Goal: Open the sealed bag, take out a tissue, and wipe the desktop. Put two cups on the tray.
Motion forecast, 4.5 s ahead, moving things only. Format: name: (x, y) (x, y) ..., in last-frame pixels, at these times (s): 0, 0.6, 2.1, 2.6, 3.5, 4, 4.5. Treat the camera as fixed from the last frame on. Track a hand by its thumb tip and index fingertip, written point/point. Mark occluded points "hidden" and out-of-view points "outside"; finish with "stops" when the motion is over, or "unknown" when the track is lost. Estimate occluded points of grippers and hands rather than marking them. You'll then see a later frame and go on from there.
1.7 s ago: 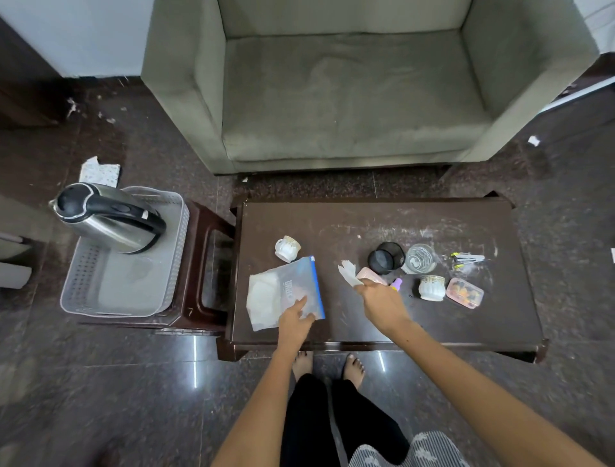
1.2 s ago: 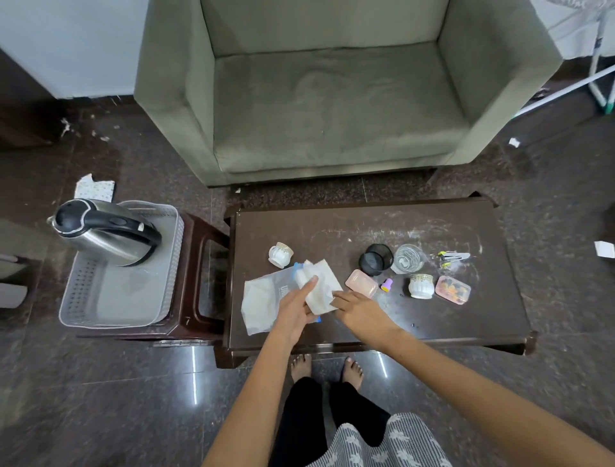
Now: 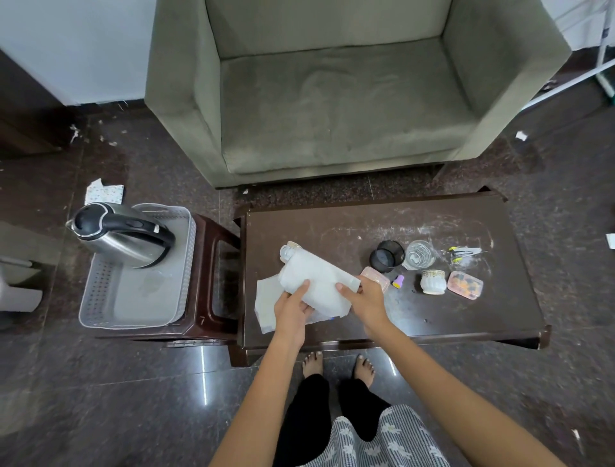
white tissue: (318, 282) (324, 297) (392, 251) (391, 249) (394, 253) stops
small white cup: (289, 251) (289, 251) (289, 251) (289, 251) (289, 251) (287, 254) (326, 267)
left hand: (311, 284)/(307, 279) (301, 300)/(303, 289) (372, 262)/(384, 256) (373, 261)/(381, 257) (304, 275)/(310, 269) (275, 286)/(281, 280) (308, 267)/(304, 255)
right hand: (336, 285)/(341, 289) (341, 304)/(335, 288) (407, 249)/(397, 238) (414, 250)/(403, 239) (328, 256)/(322, 255) (294, 255)/(295, 250) (351, 293)/(340, 282)

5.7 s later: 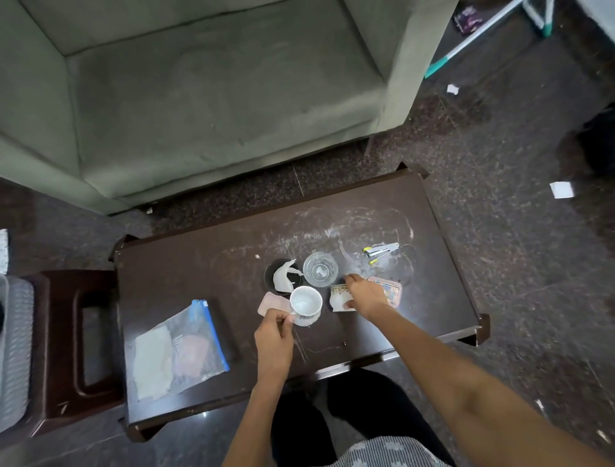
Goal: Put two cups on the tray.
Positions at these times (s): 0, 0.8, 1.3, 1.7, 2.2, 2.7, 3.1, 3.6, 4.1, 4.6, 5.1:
small white cup: (306, 304) (245, 355) (154, 411) (96, 410) (28, 409) outside outside outside outside outside outside
small white cup: (341, 298) (276, 333) (178, 375) (110, 423) (103, 409) (26, 361) outside outside outside outside outside
left hand: (288, 318)/(287, 323) (228, 358)/(246, 356) (165, 380)/(138, 429) (119, 394)/(131, 402) (85, 399)/(100, 407) outside outside outside outside outside outside
right hand: (346, 305)/(347, 282) (283, 361)/(281, 357) (206, 419)/(184, 414) (146, 432)/(125, 397) (132, 391)/(146, 384) (52, 368)/(81, 376) outside outside outside outside outside

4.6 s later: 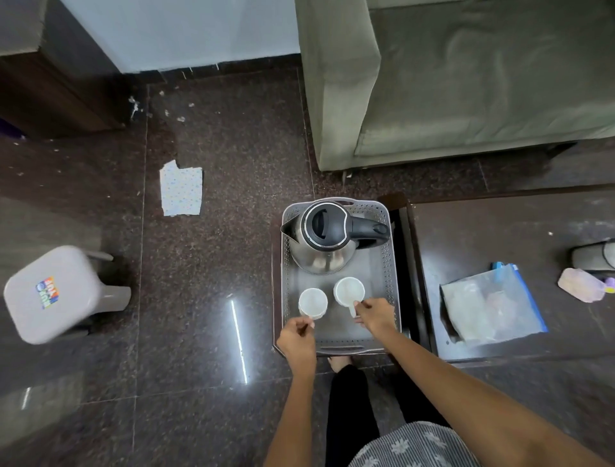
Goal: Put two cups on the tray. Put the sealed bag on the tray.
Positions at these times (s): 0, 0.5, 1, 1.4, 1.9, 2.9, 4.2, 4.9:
clear zip bag with blue seal: (492, 306) (492, 306) (492, 306) (492, 306) (492, 306) (494, 305) (570, 285) (553, 290)
small white cup: (312, 303) (313, 292) (308, 291) stops
left hand: (312, 329)/(313, 322) (312, 316)/(315, 311) (307, 313)/(311, 308) (303, 312)/(307, 306) (310, 307)/(311, 307) (540, 326)/(546, 327) (591, 308)/(555, 277) outside
right hand: (356, 304)/(355, 312) (352, 302)/(352, 312) (348, 298)/(348, 309) (345, 297)/(348, 307) (343, 298)/(347, 308) (593, 331)/(598, 334) outside outside

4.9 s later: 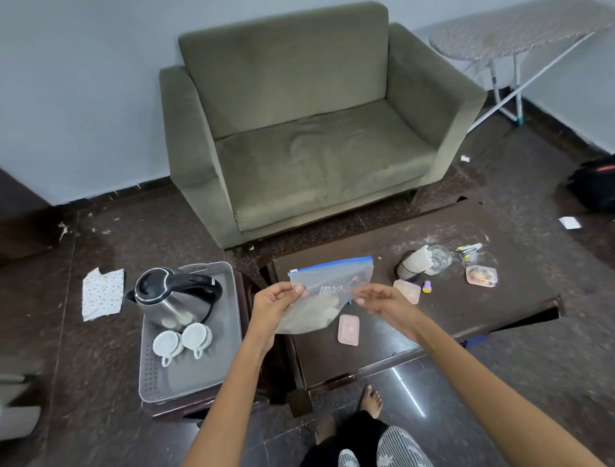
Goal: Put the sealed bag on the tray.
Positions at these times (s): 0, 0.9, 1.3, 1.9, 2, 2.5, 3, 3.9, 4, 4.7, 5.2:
clear zip bag with blue seal: (324, 294) (319, 320) (319, 317) (327, 318) (327, 315) (320, 289) (230, 284) stops
left hand: (303, 290)/(304, 291) (286, 311)/(287, 307) (298, 310)/(301, 309) (296, 295)/(299, 293) (297, 288)/(299, 286) (281, 279)/(273, 271) (210, 306)/(214, 299) (219, 306)/(217, 296) (219, 307)/(216, 298) (212, 307)/(212, 301) (251, 298)/(254, 295)
right hand: (356, 305)/(351, 296) (346, 315)/(344, 298) (333, 320)/(330, 303) (360, 294)/(335, 288) (360, 293)/(323, 285) (345, 286)/(323, 278) (242, 288)/(230, 274) (219, 303)/(220, 282) (221, 296)/(226, 271) (227, 290)/(229, 273) (306, 285)/(303, 283)

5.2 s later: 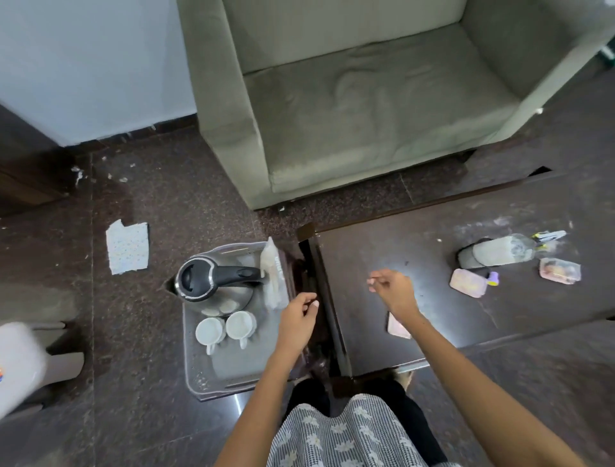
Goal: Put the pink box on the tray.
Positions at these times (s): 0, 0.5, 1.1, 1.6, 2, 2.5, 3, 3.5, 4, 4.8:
small pink box: (397, 326) (397, 326) (404, 320) (415, 306) (475, 295) (466, 290) (455, 297) (456, 321) (429, 335) (299, 340)
small pink box: (469, 283) (469, 283) (469, 283) (469, 283) (469, 283) (469, 283) (464, 285) (506, 302) (495, 322) (355, 309)
left hand: (315, 302)/(316, 296) (418, 319)/(417, 314) (406, 324)/(405, 319) (424, 338)/(403, 311) (499, 318)/(474, 284) (477, 303)/(458, 285) (466, 311)/(445, 291) (469, 345)/(440, 315) (439, 361)/(413, 328) (303, 363)/(289, 321)
right hand: (373, 284)/(368, 280) (479, 300)/(468, 298) (419, 331)/(416, 304) (426, 308)/(420, 302) (497, 285)/(473, 301) (494, 295)/(493, 287) (476, 296)/(472, 267) (515, 322)/(513, 284) (512, 350)/(517, 322) (367, 329)/(352, 293)

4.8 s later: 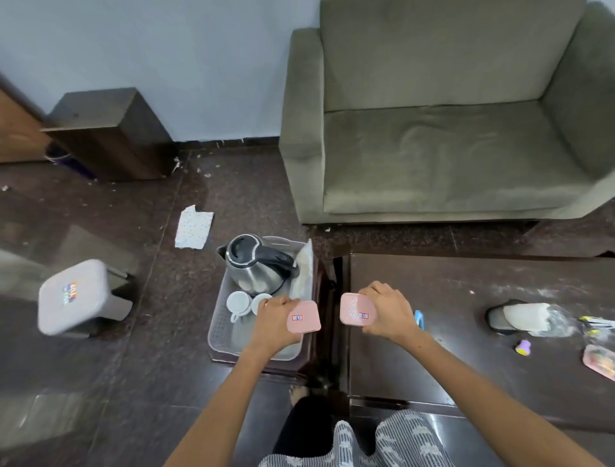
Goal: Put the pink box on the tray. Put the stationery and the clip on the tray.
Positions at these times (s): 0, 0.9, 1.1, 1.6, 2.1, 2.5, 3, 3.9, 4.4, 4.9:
small pink box: (303, 317) (239, 331) (237, 332) (228, 333) (229, 330) (229, 332) (229, 332) (231, 333) (231, 333) hidden
small pink box: (357, 309) (273, 338) (269, 340) (272, 338) (264, 338) (260, 338) (260, 338) (260, 340) (260, 340) hidden
left hand: (300, 336)/(299, 303) (225, 345)/(238, 329) (235, 348)/(244, 334) (232, 345)/(234, 338) (234, 346)/(233, 337) (234, 349)/(232, 341) (233, 349)/(232, 343) (333, 344)/(335, 345) (593, 422)/(587, 425) outside
right hand: (363, 328)/(359, 296) (278, 349)/(276, 324) (278, 347)/(272, 329) (280, 353)/(271, 337) (259, 351)/(258, 335) (248, 347)/(252, 335) (250, 355)/(259, 347) (350, 344)/(346, 341) outside/(612, 430) outside

